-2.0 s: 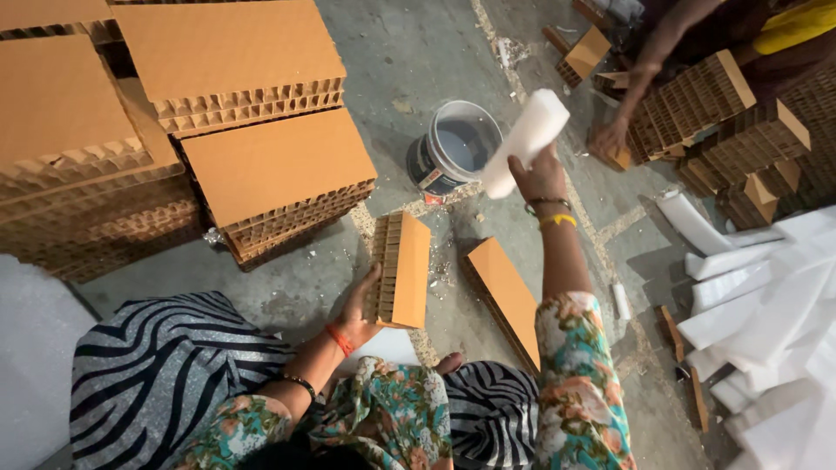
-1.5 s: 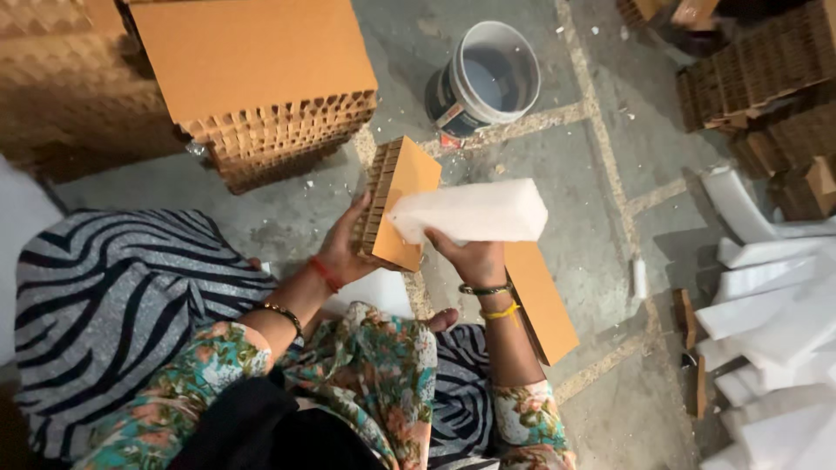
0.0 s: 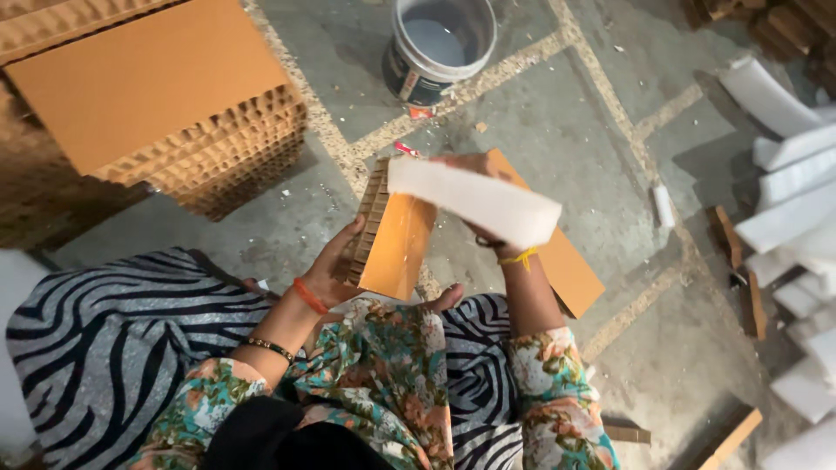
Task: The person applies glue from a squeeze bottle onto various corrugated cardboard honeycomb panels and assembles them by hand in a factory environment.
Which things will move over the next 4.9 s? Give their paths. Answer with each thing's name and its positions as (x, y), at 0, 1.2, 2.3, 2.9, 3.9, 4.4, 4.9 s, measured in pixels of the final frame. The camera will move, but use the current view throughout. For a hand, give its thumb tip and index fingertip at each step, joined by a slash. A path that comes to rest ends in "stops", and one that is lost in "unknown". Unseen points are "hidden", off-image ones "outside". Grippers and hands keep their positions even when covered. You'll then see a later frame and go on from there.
white foam glue applicator: (475, 200) (477, 176) (467, 227) (478, 184) (519, 15) (423, 121) (390, 153)
short honeycomb cardboard block: (392, 232) (394, 224) (365, 179) (386, 210) (350, 241) (356, 236) (375, 253)
left hand: (359, 219)/(391, 219) (357, 215)/(389, 215) (326, 171)/(369, 164) (360, 189)/(397, 193) (312, 232)/(348, 224) (315, 234)/(354, 221) (363, 255)/(412, 254)
right hand: (438, 199)/(445, 176) (442, 170)/(456, 147) (445, 262)/(445, 223) (439, 202)/(448, 185) (491, 59)/(538, 22) (406, 145)/(418, 127) (462, 237)/(432, 229)

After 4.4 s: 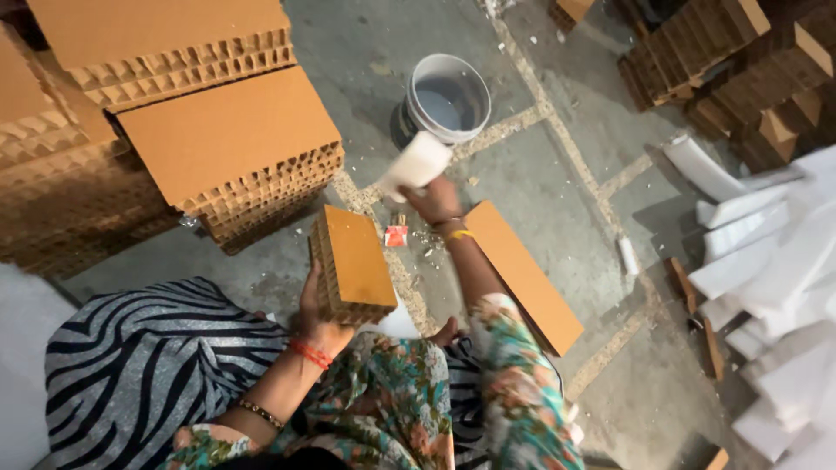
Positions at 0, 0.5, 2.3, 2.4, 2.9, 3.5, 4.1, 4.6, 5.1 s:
white foam glue applicator: (417, 164) (393, 190) stops
short honeycomb cardboard block: (353, 264) (372, 277) (488, 230) stops
left hand: (315, 260)/(351, 250) (361, 278)/(406, 279) (421, 333)/(421, 330) (422, 333)/(421, 329) (421, 334)/(417, 329) stops
right hand: (400, 186)/(411, 171) (450, 269)/(422, 262) (494, 241)/(504, 209) (493, 241)/(506, 212) (491, 242)/(506, 223) (485, 239)/(511, 230) unknown

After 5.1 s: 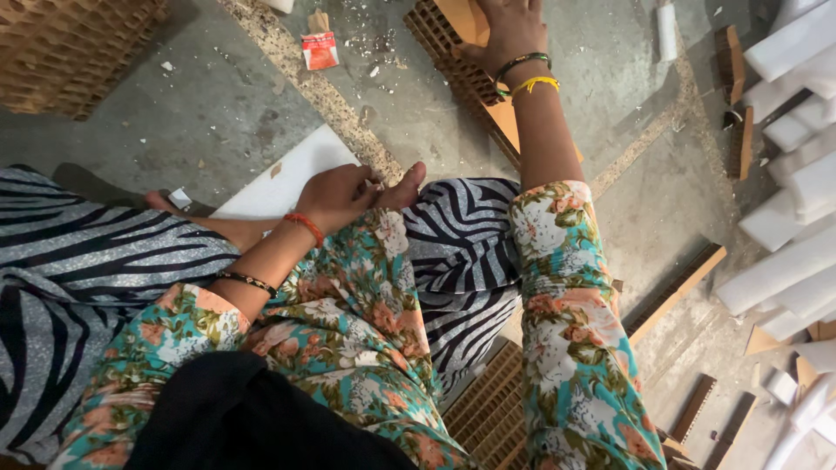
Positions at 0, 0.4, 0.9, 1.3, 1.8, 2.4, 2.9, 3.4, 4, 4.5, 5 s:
white foam glue applicator: (278, 4) (278, 4) (278, 4) (278, 4) (278, 4) (278, 4) (278, 4) (278, 4) outside outside outside
short honeycomb cardboard block: (457, 33) (456, 35) (470, 29) (462, 17) (479, 16) (478, 16) (463, 4) (467, 12) (513, 82) stops
short honeycomb cardboard block: hidden hidden hidden hidden hidden hidden hidden hidden outside outside (324, 107)
left hand: (372, 193)/(373, 185) (374, 193)/(373, 185) (373, 193)/(371, 186) (374, 181)/(374, 177) (419, 150)/(420, 148) (417, 149)/(416, 149) (416, 156)/(416, 154) (404, 159)/(405, 148) outside outside (292, 97)/(304, 59)
right hand: (465, 51)/outside (464, 52)/outside (481, 83)/outside (436, 65)/outside (417, 22)/outside (418, 17)/outside (435, 4)/outside (468, 65)/outside outside outside outside

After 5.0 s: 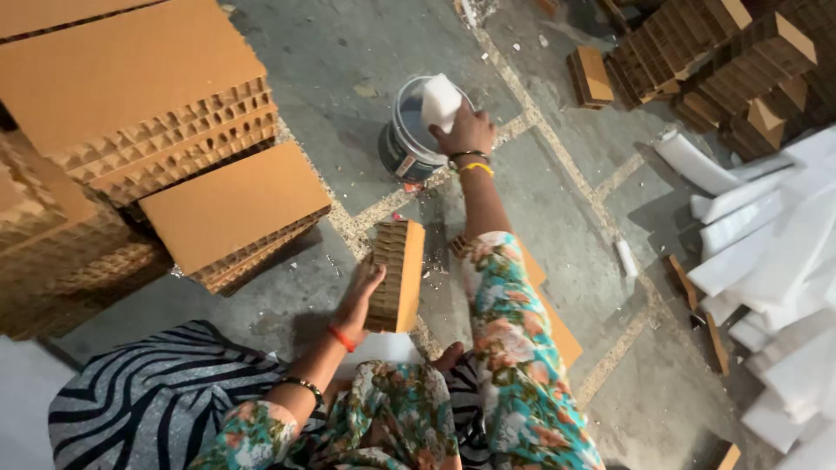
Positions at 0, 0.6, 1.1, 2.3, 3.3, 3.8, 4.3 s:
white foam glue applicator: (441, 102) (478, 101) (432, 253) (471, 245) (487, 233) (427, 310) (483, 240)
short honeycomb cardboard block: (396, 275) (391, 261) (376, 255) (395, 283) (387, 266) (371, 249) (389, 273)
left hand: (380, 268)/(383, 248) (364, 257)/(380, 252) (344, 251)/(377, 248) (363, 263)/(395, 264) (350, 257)/(380, 254) (335, 246)/(369, 246) (354, 257)/(385, 256)
right hand: (431, 129)/(459, 95) (473, 107)/(512, 82) (416, 274)/(422, 254) (432, 230)/(437, 214) (437, 239)/(446, 226) (392, 316)/(393, 289) (432, 244)/(447, 229)

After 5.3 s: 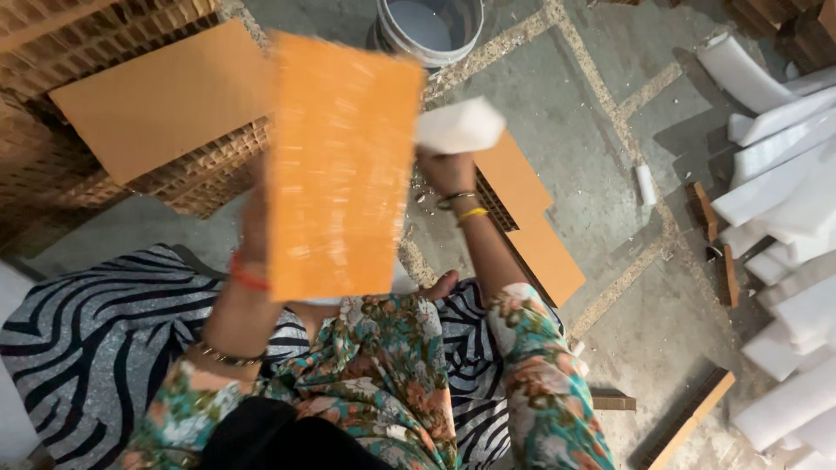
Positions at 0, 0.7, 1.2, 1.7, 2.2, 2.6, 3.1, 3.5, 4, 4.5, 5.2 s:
white foam glue applicator: (457, 127) (356, 86) stops
short honeycomb cardboard block: (342, 170) (315, 154) (630, 230) (573, 243) (570, 242) (566, 241) (565, 242) (564, 242) (610, 242) (562, 216) (554, 211)
left hand: (280, 157)/(321, 141) (256, 165)/(316, 135) (583, 251)/(648, 207) (545, 257)/(589, 239) (540, 255)/(584, 237) (536, 252)/(581, 238) (533, 252)/(579, 238) (532, 253)/(579, 239) (566, 234)/(588, 200) (390, 228)/(395, 216) (397, 227)/(395, 220)
right hand: (420, 145)/(427, 138) (448, 204)/(482, 147) (551, 330)/(550, 330) (541, 328)/(535, 329) (543, 323)/(537, 323) (544, 323)/(538, 324) (543, 324)/(536, 325) (541, 324)/(534, 326) (540, 327)/(536, 328) (501, 218)/(544, 172) (507, 207)/(544, 167)

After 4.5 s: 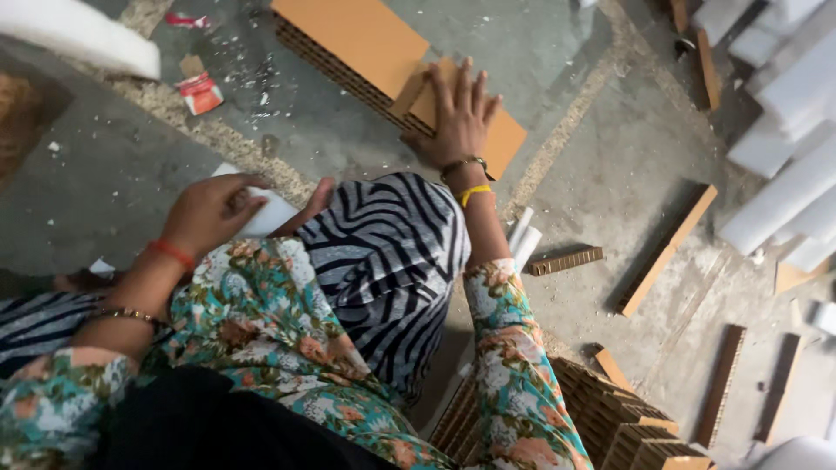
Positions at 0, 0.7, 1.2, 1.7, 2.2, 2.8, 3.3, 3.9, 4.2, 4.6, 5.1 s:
short honeycomb cardboard block: (353, 42) (353, 42) (353, 42) (353, 42) (353, 42) (374, 9) (498, 5) (508, 40) (462, 25) (460, 72) outside
short honeycomb cardboard block: (468, 120) (464, 110) (467, 111) (475, 114) (473, 107) (479, 115) (512, 146) (522, 168) (517, 142) (498, 161) (512, 101)
long honeycomb cardboard panel: (408, 99) (408, 99) (408, 99) (408, 99) (408, 99) (416, 88) (481, 88) (485, 115) (457, 101) (452, 142) (457, 52)
left hand: (264, 206)/(266, 187) (277, 198)/(275, 188) (278, 196)/(276, 188) (286, 192)/(281, 187) (288, 190)/(285, 185) (288, 192)/(287, 183) (291, 187)/(290, 179) (305, 200)/(299, 191) (308, 204)/(305, 195) (323, 217)/(322, 212) (300, 202)/(298, 192)
right hand: (405, 139)/(436, 62) (409, 121)/(435, 56) (409, 123)/(435, 57) (410, 124)/(440, 59) (529, 171)/(559, 134) (464, 169)/(543, 135) (471, 186)/(547, 198) (480, 196)/(528, 184) (435, 161)/(469, 131) (375, 120)/(397, 85) (470, 148)/(486, 131)

